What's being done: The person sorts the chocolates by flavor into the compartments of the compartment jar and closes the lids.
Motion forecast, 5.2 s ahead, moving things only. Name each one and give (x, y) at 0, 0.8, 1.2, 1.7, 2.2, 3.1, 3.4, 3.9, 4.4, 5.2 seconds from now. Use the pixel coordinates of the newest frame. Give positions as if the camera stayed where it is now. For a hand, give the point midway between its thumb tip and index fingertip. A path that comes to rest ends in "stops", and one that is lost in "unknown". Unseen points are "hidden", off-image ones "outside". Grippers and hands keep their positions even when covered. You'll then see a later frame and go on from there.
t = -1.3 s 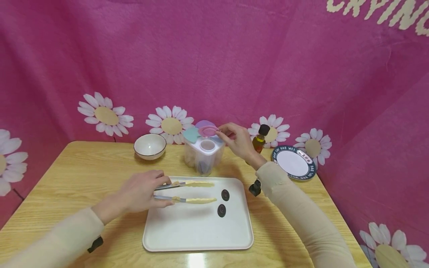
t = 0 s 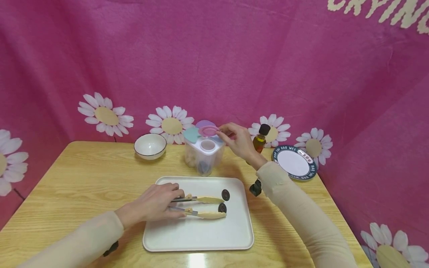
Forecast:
metal tongs with yellow tips: (186, 205) (181, 193) (173, 173) (169, 150) (171, 150) (171, 174) (177, 187) (186, 196) (188, 196) (190, 194)
dark oval chocolate: (222, 208) (220, 192) (213, 169) (207, 141) hidden hidden hidden hidden hidden hidden
left hand: (188, 204) (183, 193) (175, 175) (171, 155) (173, 154) (172, 176) (180, 187) (189, 196) (192, 195) (195, 193)

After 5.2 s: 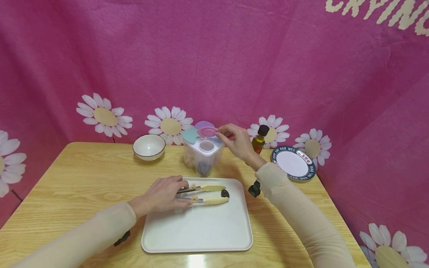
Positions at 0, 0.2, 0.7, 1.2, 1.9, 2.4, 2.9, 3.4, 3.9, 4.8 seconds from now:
metal tongs with yellow tips: (189, 195) (189, 195) (176, 185) (166, 163) (166, 148) (168, 151) (163, 150) (138, 153) (111, 166) (82, 187)
dark oval chocolate: (225, 194) (225, 194) (213, 179) (206, 154) (205, 138) (205, 143) hidden hidden hidden hidden
left hand: (193, 194) (193, 195) (179, 185) (167, 166) (169, 152) (171, 153) (165, 155) (141, 159) (118, 171) (90, 190)

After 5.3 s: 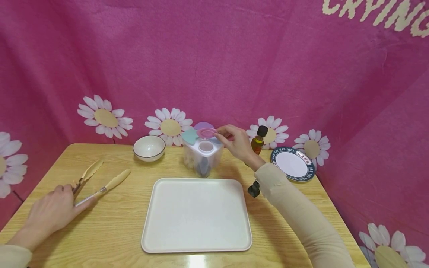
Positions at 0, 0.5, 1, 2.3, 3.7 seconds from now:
pink flip lid of the compartment jar: (207, 133) (207, 133) (207, 133) (207, 132) (206, 145)
left hand: (90, 195) (94, 197) (117, 164) (203, 132) (206, 152)
right hand: (218, 134) (219, 134) (219, 134) (219, 134) (214, 150)

